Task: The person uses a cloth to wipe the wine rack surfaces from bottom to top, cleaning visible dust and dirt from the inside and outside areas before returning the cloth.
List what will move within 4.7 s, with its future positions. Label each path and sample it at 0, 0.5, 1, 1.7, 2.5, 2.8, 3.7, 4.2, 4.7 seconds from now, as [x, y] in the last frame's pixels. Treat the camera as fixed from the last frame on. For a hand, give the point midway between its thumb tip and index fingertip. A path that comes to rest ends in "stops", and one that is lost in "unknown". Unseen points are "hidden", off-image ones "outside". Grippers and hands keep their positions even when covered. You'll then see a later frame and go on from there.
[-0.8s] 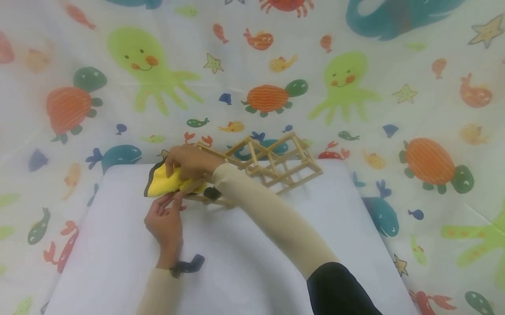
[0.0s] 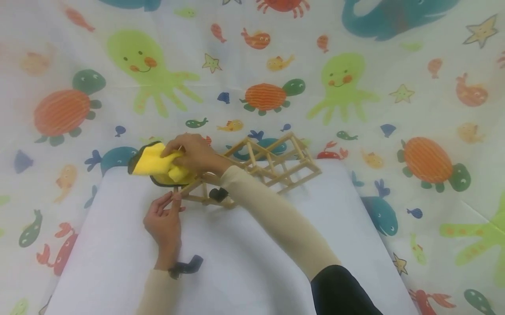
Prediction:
wooden lattice wine rack: [249, 171] [245, 169] [243, 171] [241, 169] [238, 170] [241, 172] [242, 178] stops
yellow cloth with black trim: [160, 164] [189, 129] [251, 138] [264, 168] [252, 178] [263, 181] [279, 189] [279, 191] [281, 193]
left hand: [169, 193] [169, 191] [169, 191] [172, 200] [186, 218] [191, 218] [181, 198] [188, 218] [202, 228]
right hand: [165, 158] [199, 126] [262, 142] [272, 175] [260, 186] [271, 187] [287, 194] stops

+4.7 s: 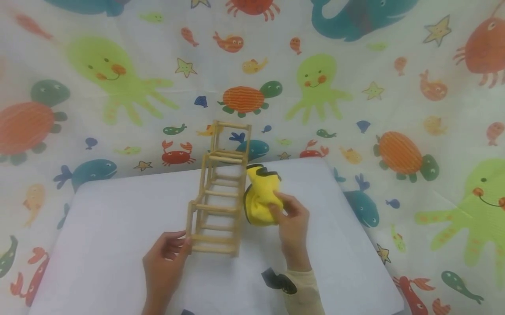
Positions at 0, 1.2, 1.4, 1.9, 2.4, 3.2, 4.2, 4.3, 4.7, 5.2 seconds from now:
wooden lattice wine rack: [222, 186] [226, 185] [226, 185] [217, 184] [213, 182] [200, 181] stops
yellow cloth with black trim: [262, 195] [277, 196] [279, 197] [291, 193] [297, 192] [300, 193] [293, 190] [294, 186] [278, 196] [279, 189]
left hand: [183, 237] [211, 213] [215, 213] [227, 215] [231, 212] [243, 199] [140, 168] [138, 168] [137, 166] [147, 173]
right hand: [268, 199] [281, 199] [284, 199] [295, 199] [299, 200] [302, 201] [296, 195] [294, 191] [279, 200] [279, 190]

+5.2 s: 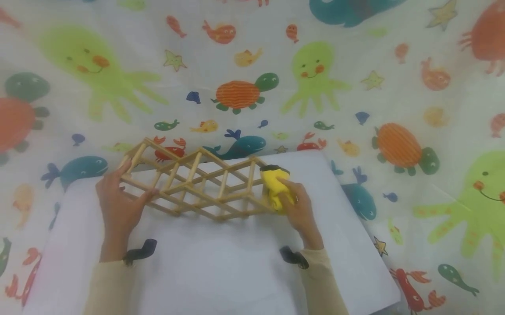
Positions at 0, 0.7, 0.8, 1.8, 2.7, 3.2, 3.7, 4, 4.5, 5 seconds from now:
yellow cloth with black trim: [276, 186] [271, 183] [269, 189] [263, 175] [263, 160] [262, 168] [263, 169] [264, 171] [270, 173] [261, 173]
right hand: [276, 188] [274, 188] [271, 191] [263, 177] [267, 157] [262, 167] [261, 169] [260, 167] [267, 168] [262, 171]

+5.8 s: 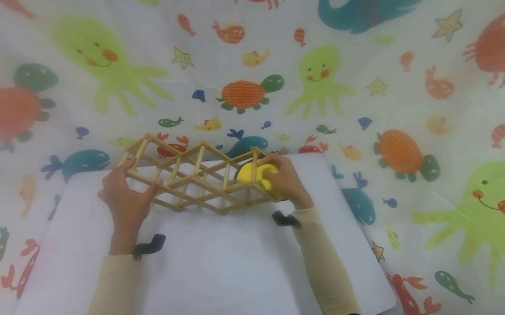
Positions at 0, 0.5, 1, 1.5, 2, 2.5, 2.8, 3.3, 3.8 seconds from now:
yellow cloth with black trim: [256, 174] [263, 179] [262, 182] [270, 184] [290, 166] [288, 173] [282, 181] [281, 181] [274, 187]
right hand: [258, 169] [260, 173] [263, 181] [272, 180] [291, 164] [290, 169] [283, 177] [287, 175] [277, 175]

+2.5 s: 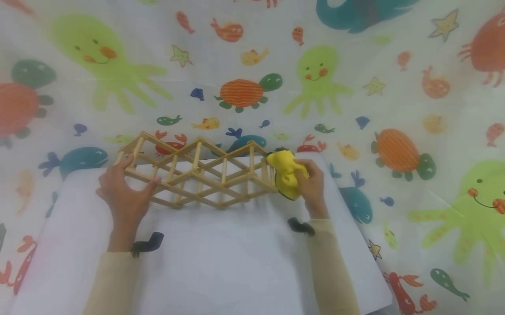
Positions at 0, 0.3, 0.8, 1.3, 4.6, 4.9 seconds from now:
yellow cloth with black trim: [286, 171] [280, 179] [279, 180] [272, 186] [256, 202] [255, 201]
right hand: [287, 168] [281, 176] [285, 174] [275, 174] [257, 193] [253, 193]

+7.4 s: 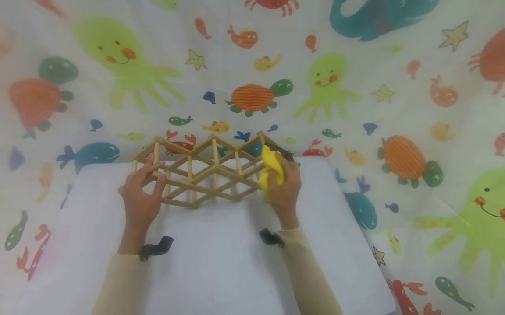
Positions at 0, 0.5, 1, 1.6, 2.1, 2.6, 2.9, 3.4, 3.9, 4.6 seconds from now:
yellow cloth with black trim: [271, 169] [284, 178] [280, 179] [267, 172] [261, 180] [240, 192] [226, 183] [235, 190] [221, 180] [231, 184]
right hand: [272, 164] [284, 172] [283, 174] [265, 173] [259, 177] [238, 190] [223, 181] [232, 189] [218, 181] [229, 183]

